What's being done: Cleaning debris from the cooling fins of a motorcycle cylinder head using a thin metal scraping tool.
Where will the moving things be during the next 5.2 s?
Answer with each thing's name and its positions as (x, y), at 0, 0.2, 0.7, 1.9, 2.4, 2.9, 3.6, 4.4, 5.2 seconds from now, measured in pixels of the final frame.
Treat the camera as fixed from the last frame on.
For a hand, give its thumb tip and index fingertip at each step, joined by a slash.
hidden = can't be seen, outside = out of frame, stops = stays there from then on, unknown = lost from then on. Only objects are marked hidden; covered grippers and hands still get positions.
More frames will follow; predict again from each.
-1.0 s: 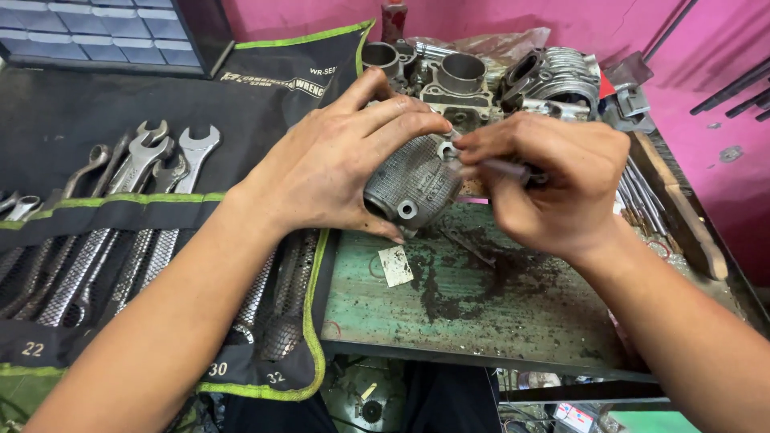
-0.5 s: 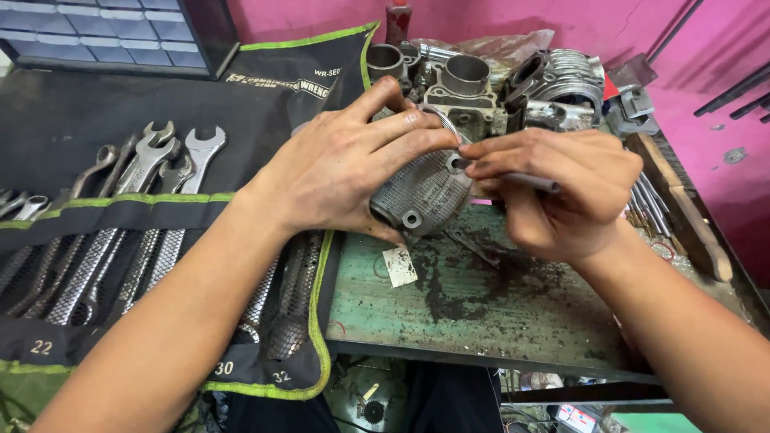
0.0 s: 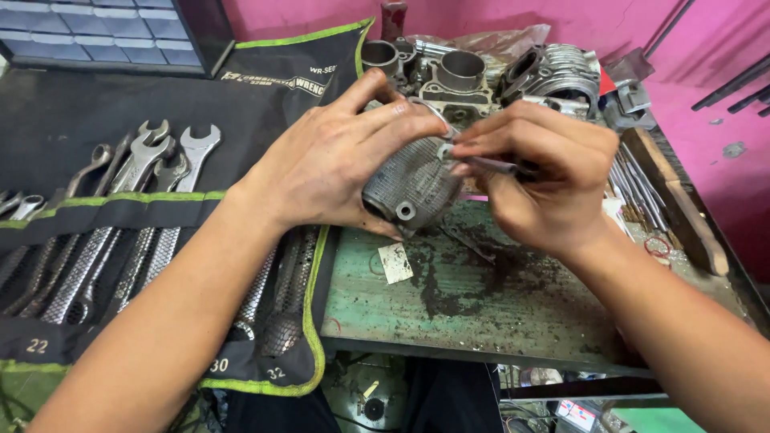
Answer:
grey finned motorcycle cylinder head: (404, 173) (405, 175) (406, 171) (408, 173) (410, 159) (415, 168) (418, 180) stops
thin metal-handled cleaning tool: (487, 162) (491, 165) (496, 149) (563, 96) (578, 105) (569, 125) (580, 133) (567, 87) (582, 106)
left hand: (394, 244)/(440, 125) (398, 243)/(439, 123) (402, 238)/(429, 126) (394, 245)/(435, 136) (421, 213)/(410, 32) (417, 213)/(426, 69) (414, 235)/(432, 91) stops
right hand: (456, 149)/(461, 155) (447, 164)/(473, 155) (493, 139)/(463, 151) (519, 102)/(560, 94) (537, 101)/(581, 103) (519, 123)/(559, 128) (548, 121)/(558, 136) (524, 92)/(569, 99) (541, 113)/(573, 129)

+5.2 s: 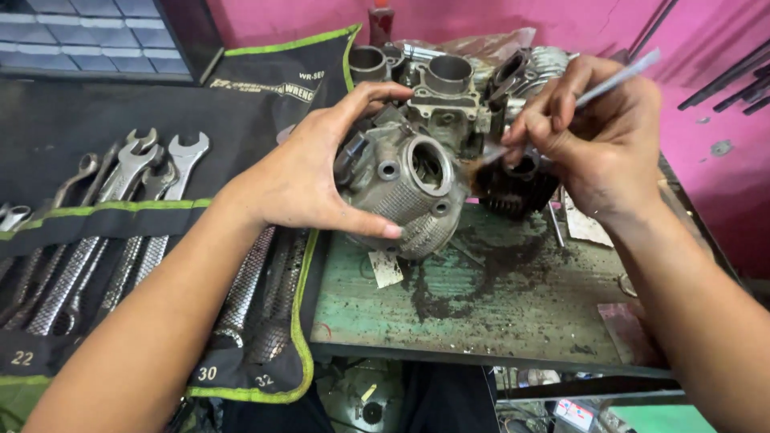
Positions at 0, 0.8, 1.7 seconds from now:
right hand: (523, 117)/(554, 132) (517, 96)/(551, 101) (520, 107)/(550, 118)

